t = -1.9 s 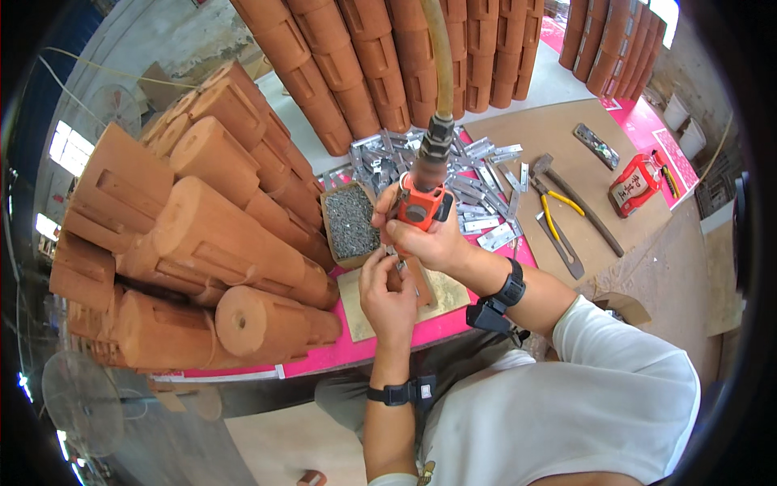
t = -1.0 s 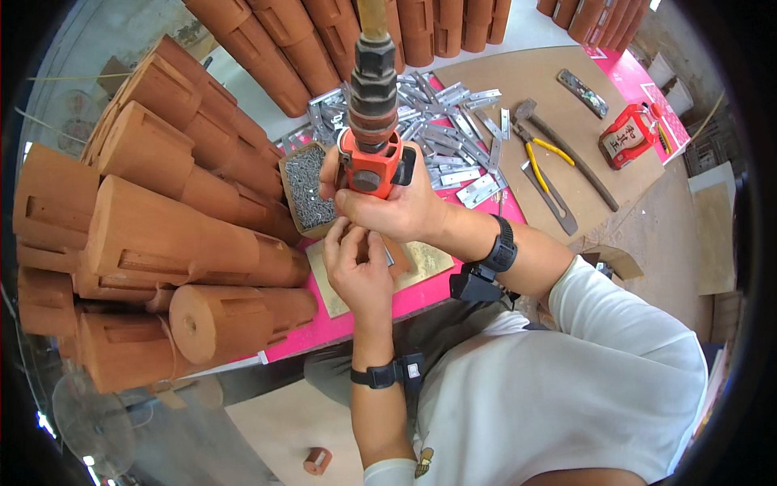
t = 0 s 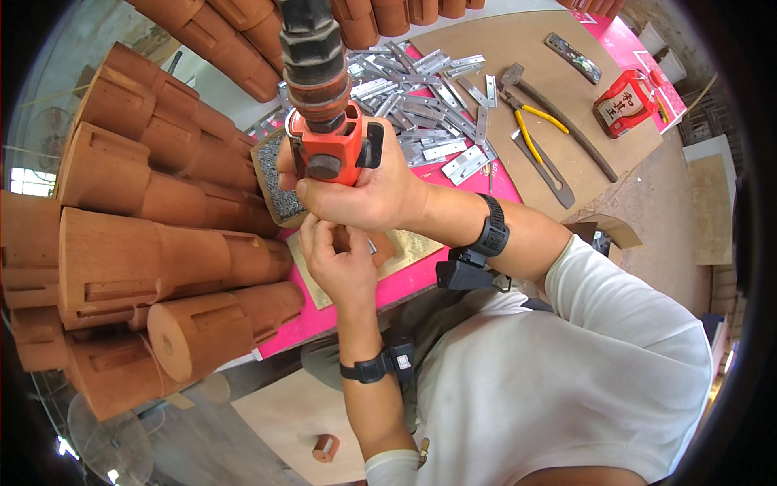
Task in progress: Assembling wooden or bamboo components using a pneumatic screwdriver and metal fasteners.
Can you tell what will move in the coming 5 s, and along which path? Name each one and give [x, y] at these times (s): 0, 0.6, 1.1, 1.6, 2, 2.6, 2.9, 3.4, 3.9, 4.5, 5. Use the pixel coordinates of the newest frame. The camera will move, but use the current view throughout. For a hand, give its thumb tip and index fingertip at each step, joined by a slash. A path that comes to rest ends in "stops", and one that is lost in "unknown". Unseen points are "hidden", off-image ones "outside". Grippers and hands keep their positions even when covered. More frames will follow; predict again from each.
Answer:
orange pneumatic screwdriver: [328, 143] [335, 140] [348, 146] [365, 160] [412, 185] [421, 181] [434, 170] [419, 180] [421, 171] [416, 178] [416, 180]
brown slotted wooden cylinder: [374, 245] [355, 237] [345, 240] [356, 238] [371, 236] [363, 226] [363, 240] stops
silver metal plate: [369, 243] [355, 225] [360, 239] [357, 226] [330, 219] hidden hidden hidden hidden hidden hidden
silver metal plate: hidden hidden hidden hidden hidden hidden hidden hidden [326, 179] [347, 191] [355, 214]
left hand: [357, 224]/[343, 213] [357, 227]/[328, 205] [353, 242]/[306, 206] [355, 237]/[319, 206] [379, 259]/[346, 195] [373, 246]/[326, 196] [386, 180]/[380, 182] [387, 189]/[372, 181] [325, 179]/[308, 151] [349, 189]/[329, 169] [356, 207]/[337, 190]
right hand: [303, 192]/[294, 162] [304, 189]/[284, 155] [311, 186]/[305, 176] [343, 196]/[334, 172] [398, 212]/[392, 194] [405, 207]/[398, 191] [409, 195]/[406, 180] [401, 209]/[394, 186] [403, 196]/[399, 181] [403, 206]/[394, 189] unknown

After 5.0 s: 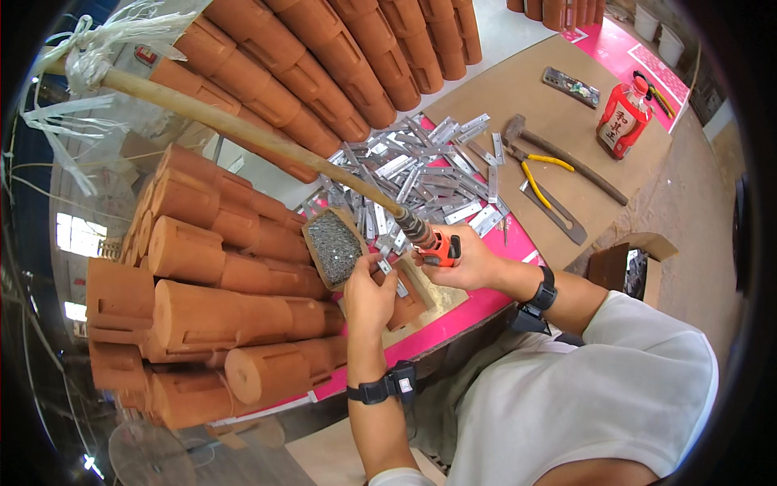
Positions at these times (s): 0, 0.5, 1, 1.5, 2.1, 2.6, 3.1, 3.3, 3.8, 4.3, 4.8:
orange pneumatic screwdriver: [437, 245] [437, 246] [439, 247] [439, 247] [433, 249] [435, 247] [429, 246] [395, 261] [376, 295] [384, 287] [374, 270]
brown slotted wooden cylinder: [403, 299] [404, 289] [393, 288] stops
silver metal plate: [392, 277] [401, 288] [384, 289] [385, 288] [385, 289] [385, 289] [385, 289] [385, 289] [388, 292] [390, 296] [393, 299]
left hand: [393, 271]/[377, 258] [419, 311]/[387, 260] [408, 312]/[375, 263] [411, 304]/[364, 262] [350, 263]/[341, 260] [331, 262]/[330, 261] [396, 329]/[390, 316] [409, 330]/[408, 319] [419, 333]/[415, 328] [424, 330]/[417, 328] [411, 305]/[401, 305]

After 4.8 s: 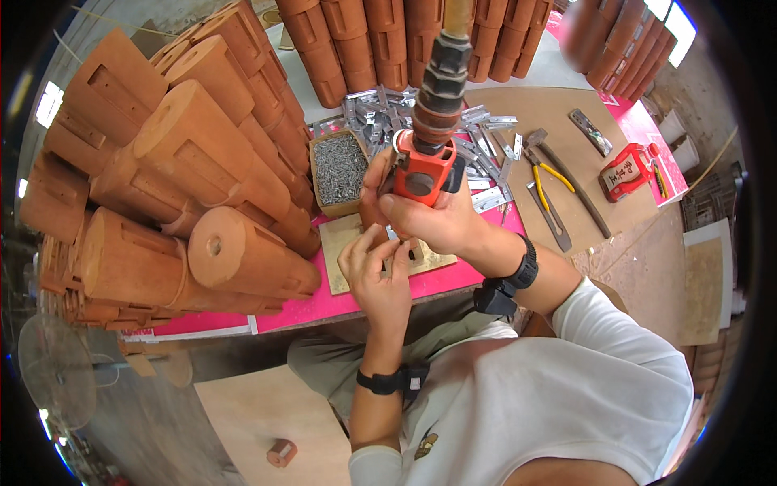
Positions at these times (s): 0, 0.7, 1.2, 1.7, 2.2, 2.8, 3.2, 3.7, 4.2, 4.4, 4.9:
orange pneumatic screwdriver: [424, 170] [397, 160] [400, 161] [404, 180] [426, 180] [413, 200] [445, 161] [418, 201] [417, 198] [420, 201] [439, 184]
silver metal plate: [392, 233] [392, 233] [393, 234] [393, 235] [393, 228] [391, 221] stops
left hand: [404, 248]/[394, 244] [399, 235]/[389, 228] [394, 234]/[385, 227] [425, 248]/[363, 215] [425, 245]/[363, 213] [426, 249]/[364, 215] [357, 195]/[351, 182] [336, 186]/[326, 179] [333, 169]/[324, 170] [332, 166]/[325, 166] [377, 242]/[376, 232]
right hand: [388, 205]/[372, 181] [368, 190]/[360, 171] [368, 189]/[360, 174] [372, 206]/[363, 191] [386, 204]/[386, 193] [378, 219]/[377, 205] [424, 185]/[421, 164] [416, 231]/[405, 200] [415, 228]/[405, 199] [417, 228]/[409, 204] [429, 213]/[422, 195]

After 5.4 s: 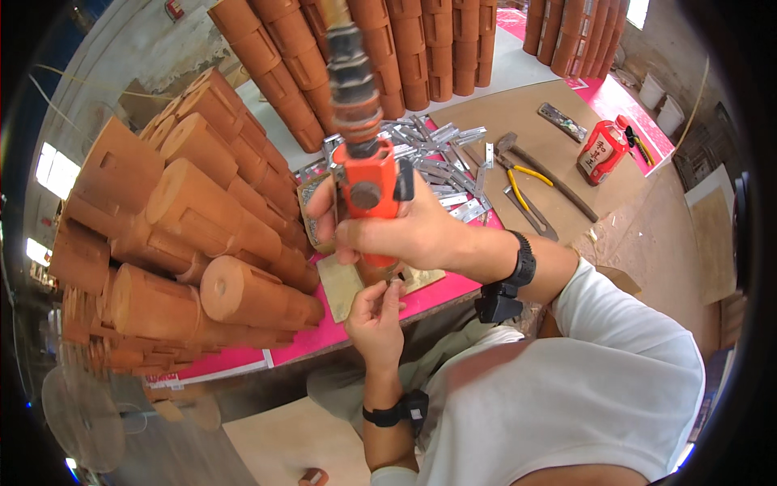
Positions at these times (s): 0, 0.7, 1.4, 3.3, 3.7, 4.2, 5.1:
orange pneumatic screwdriver: [368, 185] [377, 195] [356, 180] [433, 218] [428, 221] [436, 218] [429, 222]
brown slotted wooden cylinder: [376, 272] [376, 272] [388, 257] [388, 252] [383, 244] [387, 241] [395, 235]
left hand: [394, 286]/[390, 283] [394, 288]/[388, 286] [374, 240]/[366, 237] [406, 273]/[380, 220] [387, 279]/[355, 224] [396, 216]/[386, 212] [359, 211]/[349, 191]
right hand: [344, 231]/[324, 211] [359, 244]/[332, 222] [338, 210]/[322, 189] [421, 237]/[412, 223] [416, 242]/[413, 225] [424, 239]/[420, 221] [418, 244]/[413, 225]

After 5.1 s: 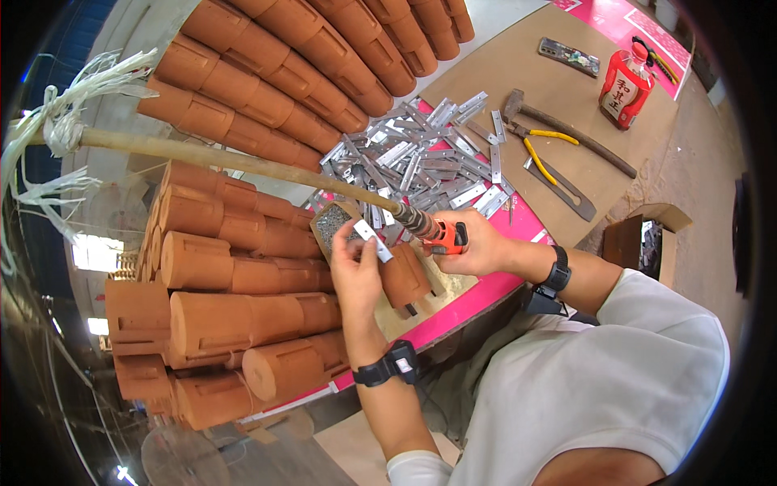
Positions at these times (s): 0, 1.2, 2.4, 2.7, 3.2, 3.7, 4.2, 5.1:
orange pneumatic screwdriver: [444, 236] [445, 227] [447, 232] [445, 233] [447, 234] [438, 232] [428, 235] [429, 230]
silver metal plate: [373, 241] [401, 262] [393, 281] stops
left hand: [372, 238]/[356, 219] [399, 260]/[388, 239] [383, 273]/[378, 259] [378, 272]/[376, 259] [353, 251]/[344, 242] [358, 244]/[354, 244] [341, 243]/[336, 246] [333, 241]/[332, 239]
right hand: [438, 263]/[429, 244] [441, 254]/[427, 236] [442, 259]/[424, 241] [440, 259]/[425, 242] [443, 260]/[428, 243] [436, 260]/[422, 240] [420, 265]/[409, 245] [415, 259]/[404, 239]

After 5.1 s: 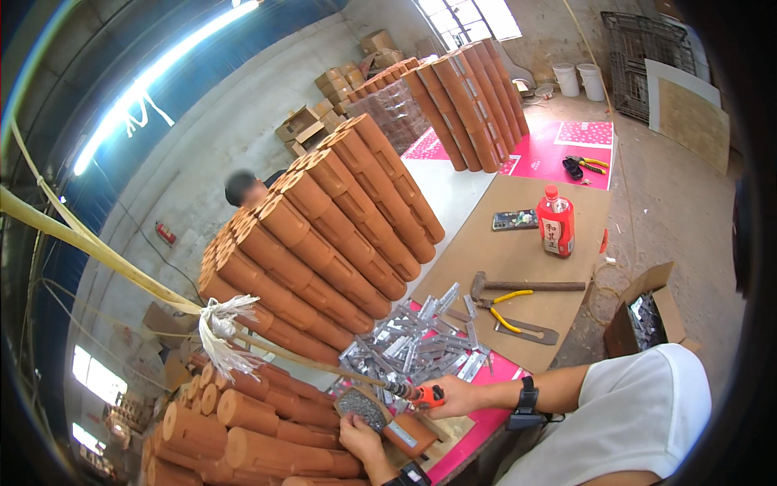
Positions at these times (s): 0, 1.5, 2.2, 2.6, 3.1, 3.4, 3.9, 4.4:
orange pneumatic screwdriver: [426, 395] [377, 425] [374, 421] [373, 418] [376, 421] [382, 433] [374, 411] [405, 417]
brown slotted wooden cylinder: [409, 434] [409, 434] [424, 441] [425, 438] [422, 439] [424, 447] [407, 441] [412, 442]
left hand: [354, 418]/[353, 417] [438, 459]/[436, 454] [424, 443]/[416, 443] [418, 435]/[408, 437] [434, 435]/[410, 431] [446, 434]/[399, 436] [423, 441]/[384, 437] [382, 423]/[369, 426]
right hand: [419, 417]/[408, 405] [377, 455]/[362, 449] [373, 448]/[356, 440] [372, 440]/[358, 434] [376, 443]/[361, 438] [381, 453]/[364, 446] [369, 432]/[357, 421] [409, 435]/[393, 422]

